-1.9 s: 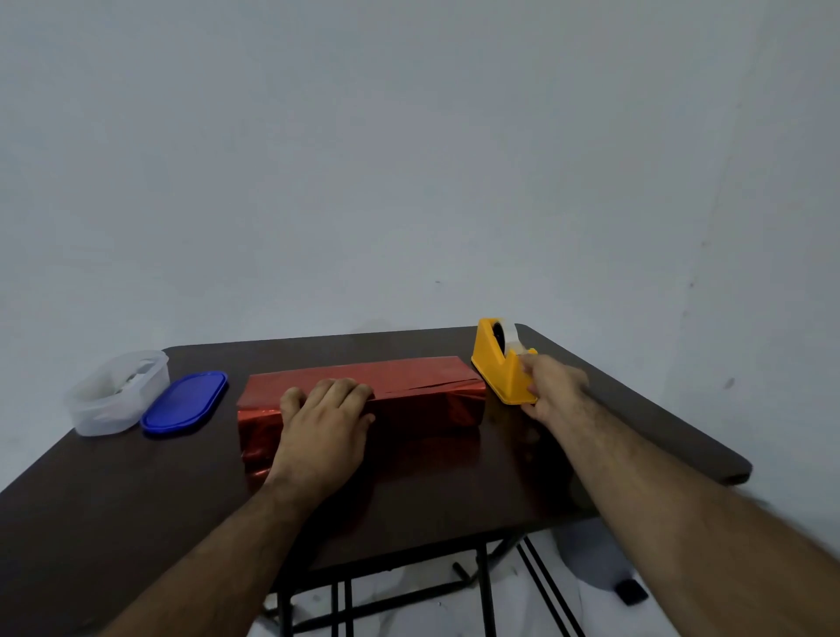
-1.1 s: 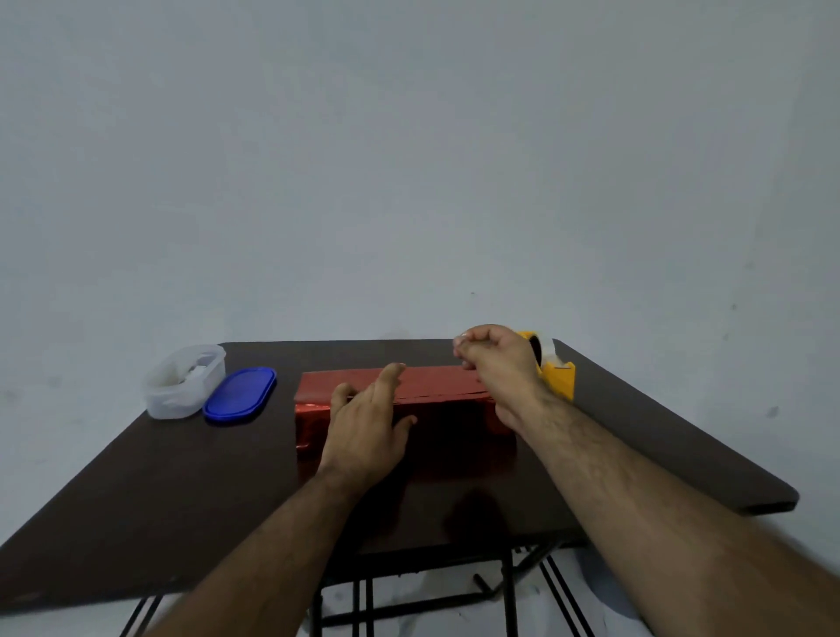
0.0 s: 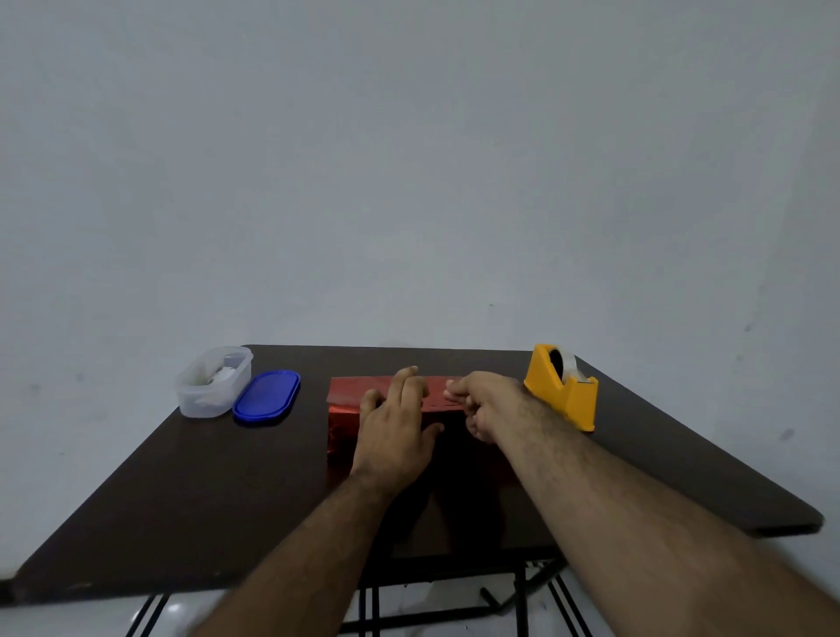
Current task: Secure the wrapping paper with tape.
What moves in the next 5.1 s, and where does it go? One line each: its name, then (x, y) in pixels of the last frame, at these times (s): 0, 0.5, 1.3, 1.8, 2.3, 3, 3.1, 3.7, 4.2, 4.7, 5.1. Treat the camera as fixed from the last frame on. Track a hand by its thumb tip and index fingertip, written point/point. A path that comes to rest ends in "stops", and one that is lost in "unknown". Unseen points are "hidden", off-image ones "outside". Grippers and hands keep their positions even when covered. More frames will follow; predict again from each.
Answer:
left hand: (439, 426)/(426, 392) (439, 426)/(427, 395) (441, 420)/(442, 392) (440, 422)/(439, 390) (441, 421)/(436, 387) (441, 420)/(440, 396) (441, 420)/(440, 395) (442, 419)/(441, 394) (445, 423)/(439, 392) (449, 425)/(439, 389) (532, 411)/(529, 396)
right hand: (449, 393)/(444, 393) (456, 404)/(453, 403) (454, 399)/(453, 410) (471, 386)/(459, 403) (456, 425)/(451, 394) (462, 399)/(465, 411) (453, 408)/(461, 412) (451, 425)/(468, 406) (460, 405)/(460, 402) (512, 403)/(522, 401) (594, 356)/(596, 375)

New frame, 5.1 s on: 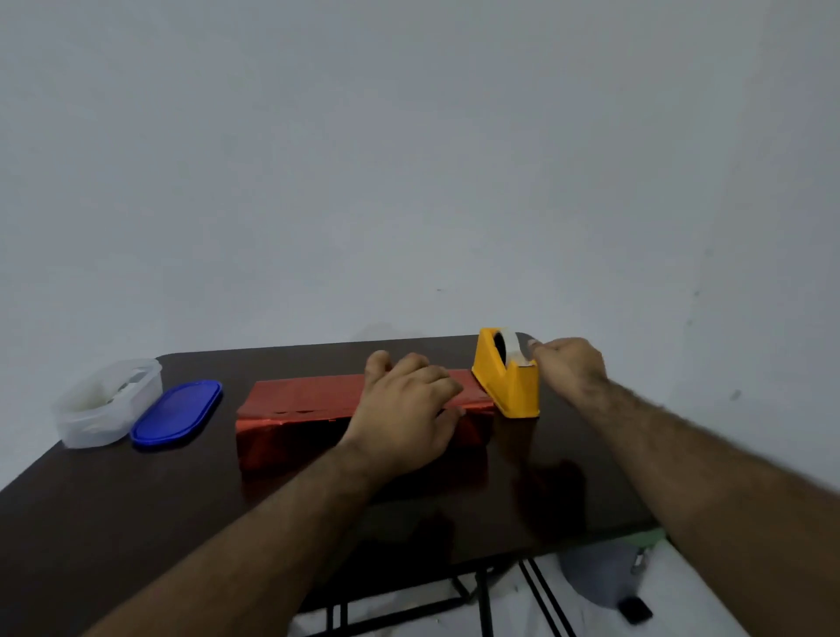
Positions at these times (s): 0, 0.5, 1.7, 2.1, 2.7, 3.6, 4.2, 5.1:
strip of clear tape: hidden hidden (538, 372) (518, 332) (462, 345) (432, 387) (424, 383) (428, 400)
left hand: (459, 407)/(458, 390) (515, 377)/(500, 379) (493, 362)/(498, 359) (510, 339)/(503, 348) (446, 352)/(444, 358) (410, 387)/(409, 397) (403, 383)/(403, 390) (408, 397)/(404, 401)
right hand: (532, 338)/(537, 358) (525, 366)/(537, 365) (535, 374)/(539, 378) (507, 331)/(503, 336) (473, 335)/(471, 348) (442, 423)/(459, 384) (433, 417)/(440, 396) (434, 420)/(446, 379)

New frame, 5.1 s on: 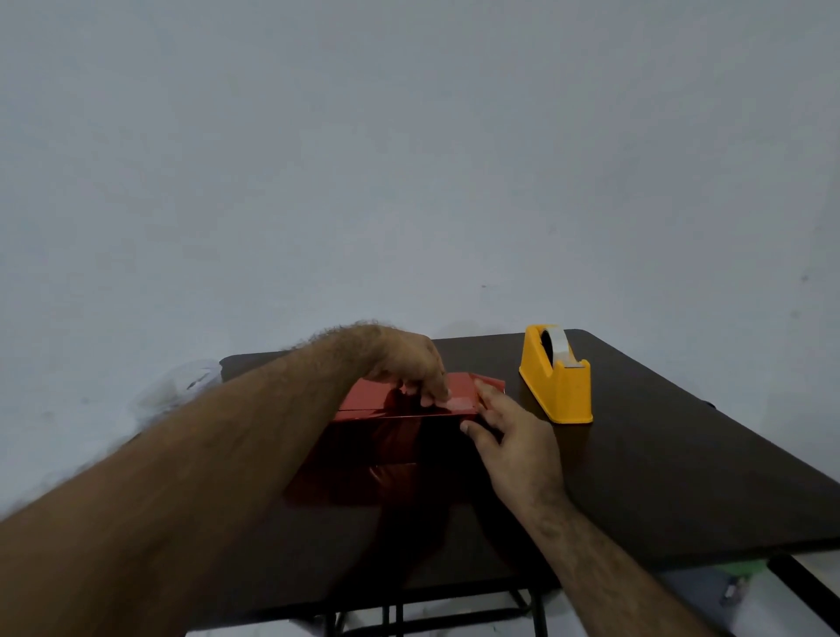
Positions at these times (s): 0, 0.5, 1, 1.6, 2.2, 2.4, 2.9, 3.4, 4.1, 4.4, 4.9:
strip of clear tape: hidden hidden hidden hidden hidden hidden (573, 371) (575, 391) (454, 335) (376, 351) (333, 377)
left hand: (441, 400)/(436, 404) (446, 401)/(436, 402) (434, 387)/(403, 382) (470, 357)/(451, 361) (574, 373)/(545, 362) (572, 373)/(547, 368) (563, 382)/(545, 367) (534, 375)/(536, 372) (441, 337)/(446, 338) (358, 357)/(359, 361) (310, 392)/(308, 393)
right hand: (467, 425)/(480, 381) (464, 416)/(467, 391) (459, 418)/(461, 396) (474, 404)/(491, 376) (572, 348)/(588, 351) (573, 350)/(579, 351) (577, 379)/(594, 379) (572, 400)/(572, 402) (455, 323)/(458, 323) (381, 337)/(397, 369) (337, 434)/(349, 401)

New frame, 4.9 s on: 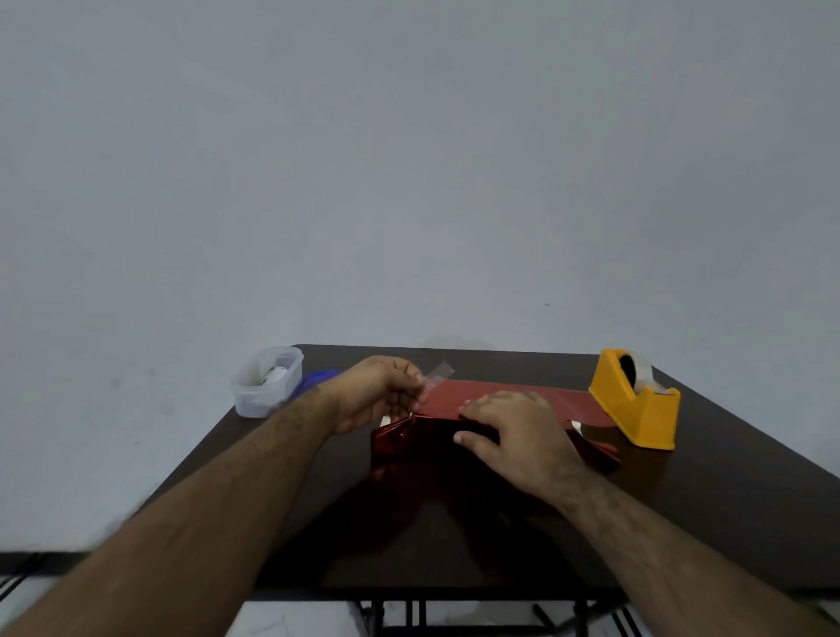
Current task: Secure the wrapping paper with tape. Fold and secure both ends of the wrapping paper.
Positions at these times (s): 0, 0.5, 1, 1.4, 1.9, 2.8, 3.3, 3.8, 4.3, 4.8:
box wrapped in red foil paper: (488, 422) (488, 422) (488, 422) (488, 422) (488, 422) (488, 422) (488, 422) (510, 424) (494, 341) (484, 359)
strip of clear tape: (437, 377) (451, 399) (451, 407) (447, 410) (447, 414) (447, 414) (447, 414) hidden hidden hidden
left hand: (418, 389)/(421, 390) (429, 395)/(431, 402) (432, 400)/(432, 406) (431, 402)/(431, 404) (419, 401)/(406, 395) (444, 408)/(453, 409) (455, 465)/(444, 366) (432, 348)/(408, 329) (471, 306)/(395, 271) (499, 387)/(448, 325)
right hand: (453, 432)/(456, 402) (456, 444)/(467, 395) (459, 442)/(458, 385) (452, 437)/(459, 411) (451, 437)/(460, 414) (491, 434)/(501, 401) (487, 448)/(503, 402) (508, 418)/(518, 400) (545, 337)/(523, 350) (537, 317)/(522, 318)

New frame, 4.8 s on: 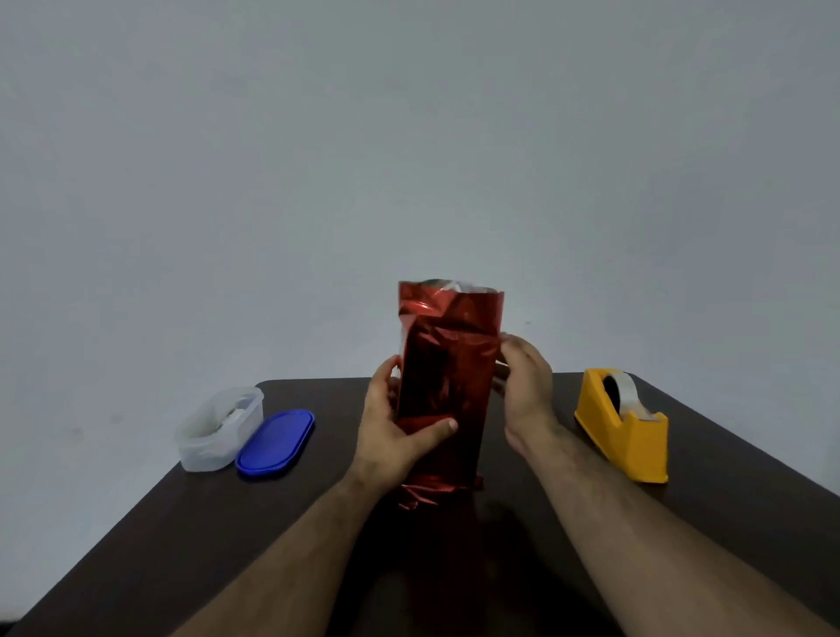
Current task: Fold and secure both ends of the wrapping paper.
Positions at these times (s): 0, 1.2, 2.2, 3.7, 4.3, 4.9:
box wrapped in red foil paper: (445, 391) (449, 409) (446, 405) (446, 415) stops
left hand: (458, 424)/(403, 355) (451, 372)/(431, 292) (449, 368)/(390, 306) (443, 354)/(450, 318) (456, 344)/(457, 321) (456, 377)/(458, 330)
right hand: (500, 341)/(485, 343) (493, 341)/(477, 331) (454, 247)/(455, 263) (448, 346)/(446, 320) (455, 365)/(460, 318) (451, 317)/(438, 310)

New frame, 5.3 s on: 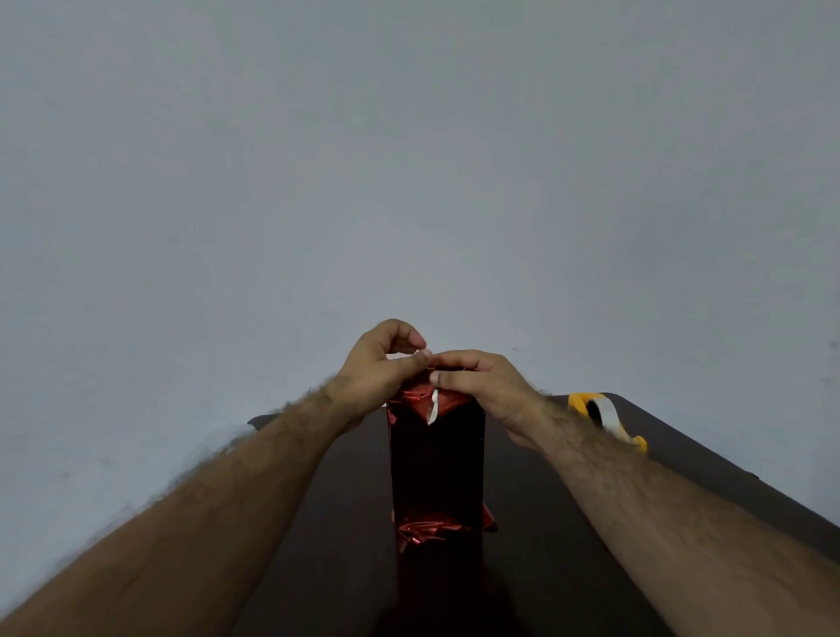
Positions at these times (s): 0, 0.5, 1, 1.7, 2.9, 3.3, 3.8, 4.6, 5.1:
box wrapped in red foil paper: (437, 449) (437, 448) (438, 450) (438, 450) (459, 452) stops
yellow tape dispenser: (605, 432) (605, 432) (605, 432) (605, 432) (605, 432) (605, 432) (629, 458) (617, 454) (612, 450)
strip of clear tape: hidden hidden hidden hidden hidden hidden hidden (631, 459) (643, 504)
left hand: (427, 347)/(423, 345) (413, 364)/(423, 359) (439, 383)/(443, 346) (452, 396)/(435, 339) (474, 395)/(457, 352) stops
right hand: (431, 377)/(426, 361) (449, 373)/(446, 373) (451, 374)/(445, 366) (451, 366)/(451, 350) (628, 444)/(652, 439) (616, 428)/(636, 424) (626, 440)/(640, 432) (628, 473)/(652, 474) (654, 496)/(665, 482)

